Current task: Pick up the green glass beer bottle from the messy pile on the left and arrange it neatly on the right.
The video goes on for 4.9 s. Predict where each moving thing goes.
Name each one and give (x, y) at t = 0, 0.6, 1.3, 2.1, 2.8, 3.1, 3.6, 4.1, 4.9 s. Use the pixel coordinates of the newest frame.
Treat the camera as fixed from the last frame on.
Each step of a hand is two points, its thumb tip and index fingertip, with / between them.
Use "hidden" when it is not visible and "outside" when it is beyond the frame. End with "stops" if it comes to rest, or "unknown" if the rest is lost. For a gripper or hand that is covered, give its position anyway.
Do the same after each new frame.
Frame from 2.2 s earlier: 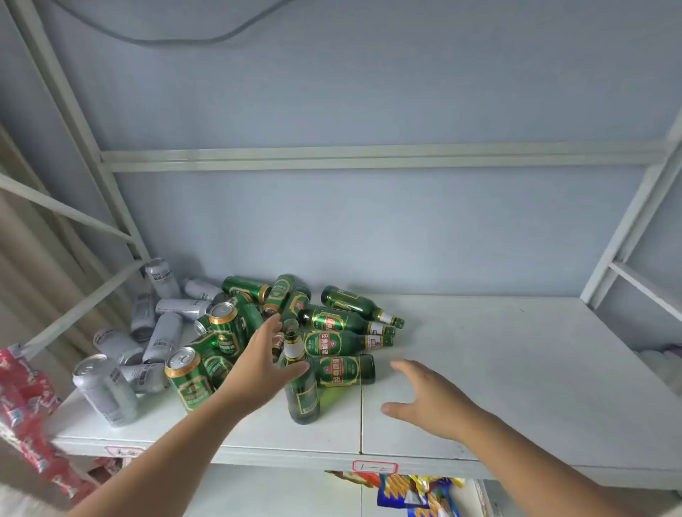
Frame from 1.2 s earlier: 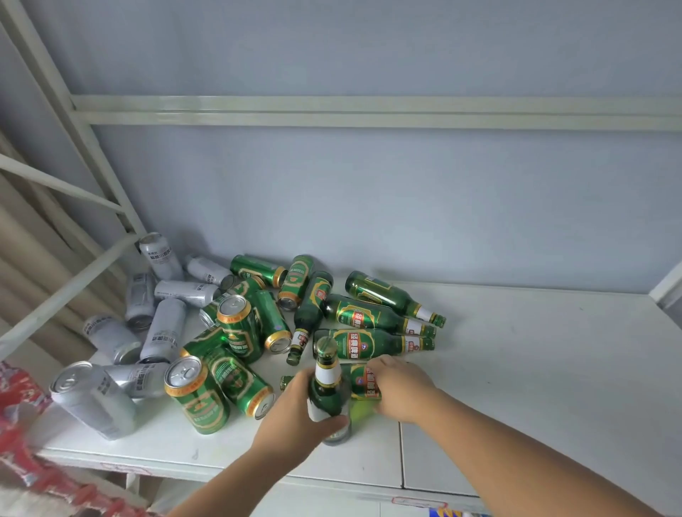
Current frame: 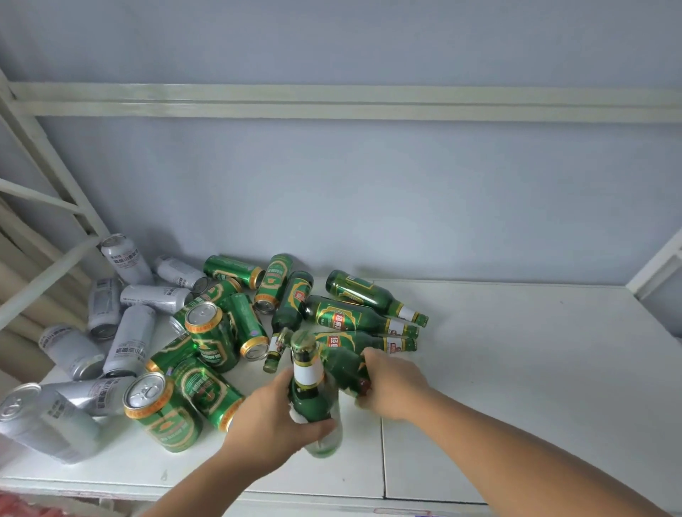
green glass beer bottle: (313, 400) (470, 330) (585, 280) (586, 263) (579, 263) stops
green glass beer bottle: (346, 369) (543, 334) (655, 281) (623, 272) stops
left hand: (333, 425)/(311, 386) (488, 358)/(467, 328) (599, 299)/(582, 282) (599, 279)/(576, 263) (579, 291)/(537, 263) (545, 317)/(514, 298) (440, 348)/(418, 329) (345, 361)/(339, 321) (333, 362)/(334, 327)
right hand: (359, 397)/(365, 370) (522, 361)/(544, 338) (631, 301)/(648, 283) (608, 291)/(623, 276) (605, 304)/(631, 298) (589, 332)/(612, 329) (462, 343)/(465, 337) (409, 327)/(413, 342) (406, 312)/(404, 319)

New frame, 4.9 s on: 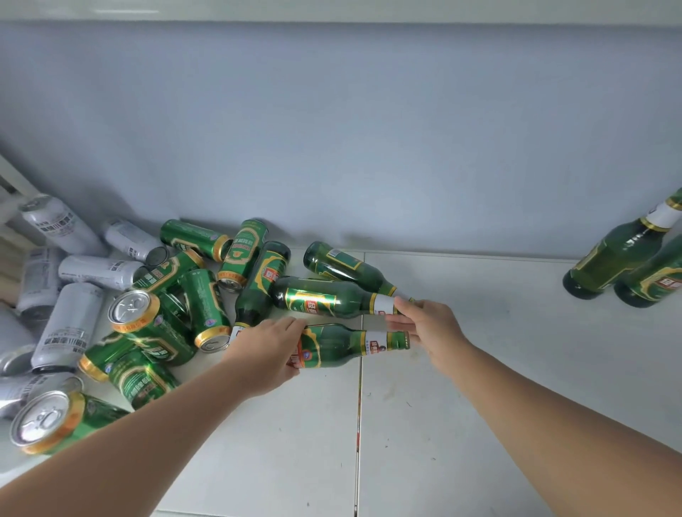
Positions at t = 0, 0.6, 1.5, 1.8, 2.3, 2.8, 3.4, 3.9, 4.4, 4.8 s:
green glass beer bottle: (332, 344) (348, 322) (392, 306) (411, 304) (563, 292) (645, 290) (615, 291) (616, 295) (613, 318) (613, 318)
green glass beer bottle: (332, 298) (381, 282) (581, 333) (643, 335) outside outside outside outside outside hidden
left hand: (303, 361)/(306, 317) (340, 367)/(325, 316) (424, 355)/(392, 321) (444, 355)/(416, 323) (608, 350)/(576, 312) outside/(656, 304) (672, 337)/(624, 306) (659, 345)/(602, 296) (542, 361)/(512, 326) (400, 384)/(381, 365)
right hand: (396, 301)/(394, 309) (396, 259)/(416, 258) (596, 276)/(622, 278) (666, 276)/outside outside outside outside outside (681, 199)/(681, 177) (468, 301)/(470, 285)

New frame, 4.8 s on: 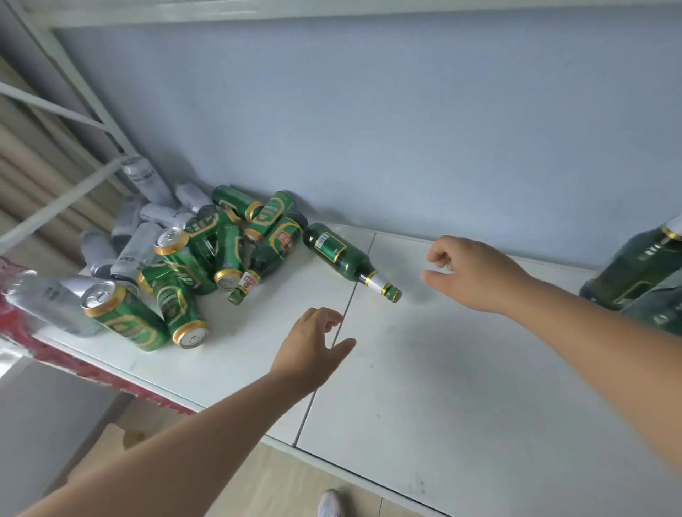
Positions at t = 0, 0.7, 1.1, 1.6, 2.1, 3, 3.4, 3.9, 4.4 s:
green glass beer bottle: (270, 254) (269, 250) (270, 251) (263, 240) (250, 246) (253, 261) (257, 263) (276, 259) (371, 274)
green glass beer bottle: (346, 258) (338, 265) (332, 266) (336, 261) (335, 247) (329, 248) (331, 248) (359, 250) (468, 281)
left hand: (351, 338)/(341, 320) (242, 285)/(241, 300) (245, 283)/(246, 291) (230, 257)/(226, 279) (221, 206)/(206, 223) (258, 268)/(243, 240) (262, 280)/(246, 252) (281, 280)/(269, 253) (379, 305)/(370, 270)
right hand: (421, 273)/(432, 262) (376, 288)/(383, 306) (361, 288)/(362, 300) (369, 270)/(372, 279) (339, 214)/(357, 222) (301, 273)/(334, 245) (299, 275)/(329, 259) (325, 274)/(355, 261) (434, 317)/(467, 297)

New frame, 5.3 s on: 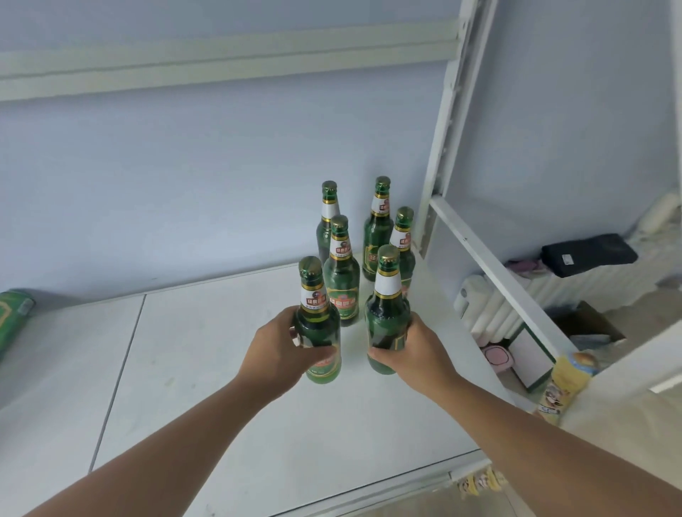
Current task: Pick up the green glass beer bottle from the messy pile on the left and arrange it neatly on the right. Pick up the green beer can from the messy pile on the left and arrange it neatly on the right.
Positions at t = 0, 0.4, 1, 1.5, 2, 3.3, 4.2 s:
green glass beer bottle: (318, 323) (346, 320) (353, 326) (352, 324) (353, 324) (397, 322) (397, 322)
green glass beer bottle: (387, 313) (415, 318) (423, 314) (420, 311) stops
left hand: (330, 352)/(317, 317) (364, 346)/(344, 310) (375, 350)/(352, 313) (374, 353)/(356, 317) (373, 351)/(356, 319) (177, 412)/(175, 366) outside
right hand: (369, 349)/(390, 323) (396, 353)/(416, 330) (400, 347)/(420, 322) (401, 348)/(417, 322) (400, 349)/(419, 324) (254, 404)/(299, 367) outside/(29, 429)

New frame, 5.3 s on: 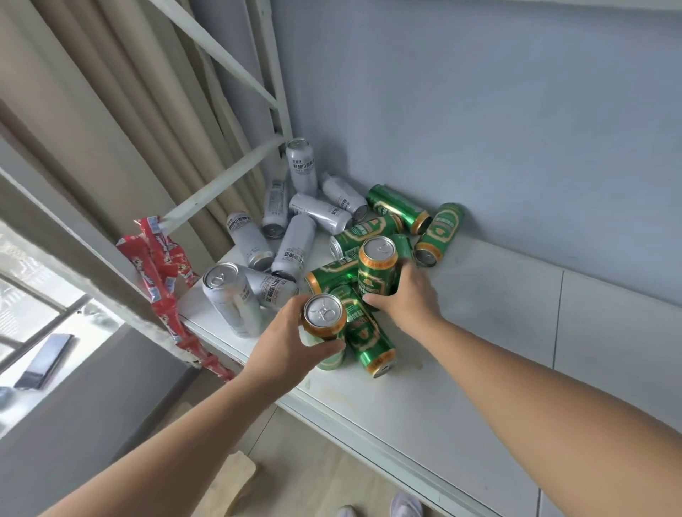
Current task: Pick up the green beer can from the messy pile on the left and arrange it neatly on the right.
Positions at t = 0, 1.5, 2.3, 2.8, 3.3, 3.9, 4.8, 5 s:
green beer can: (324, 330) (422, 288) outside outside outside stops
green beer can: (377, 271) (521, 295) outside outside outside stops
left hand: (343, 340)/(314, 296) (462, 311)/(431, 273) outside outside outside outside outside outside/(672, 305)
right hand: (364, 295)/(394, 268) (494, 316)/(531, 286) outside outside outside outside outside outside

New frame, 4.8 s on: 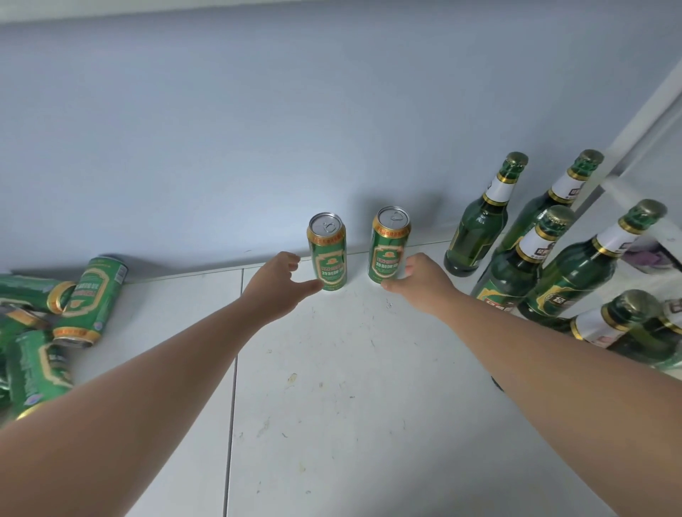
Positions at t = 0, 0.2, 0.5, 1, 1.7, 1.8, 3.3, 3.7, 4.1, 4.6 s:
green beer can: hidden hidden outside outside outside outside outside outside (69, 344) (223, 302)
green beer can: outside outside outside outside outside outside outside (33, 451) (177, 381) (316, 333)
left hand: (321, 281)/(297, 257) (312, 295)/(289, 273) (272, 319)/(252, 296) (130, 418)/(105, 400) outside outside outside outside (52, 347)/(42, 285) (220, 305)/(218, 253)
right hand: (385, 284)/(404, 270) (372, 295)/(391, 293) (321, 326)/(346, 310) (197, 381)/(233, 348) (27, 488)/(78, 445) (8, 501)/(64, 447) outside (10, 443)/(59, 391) (164, 371)/(194, 331) (307, 325)/(324, 288)

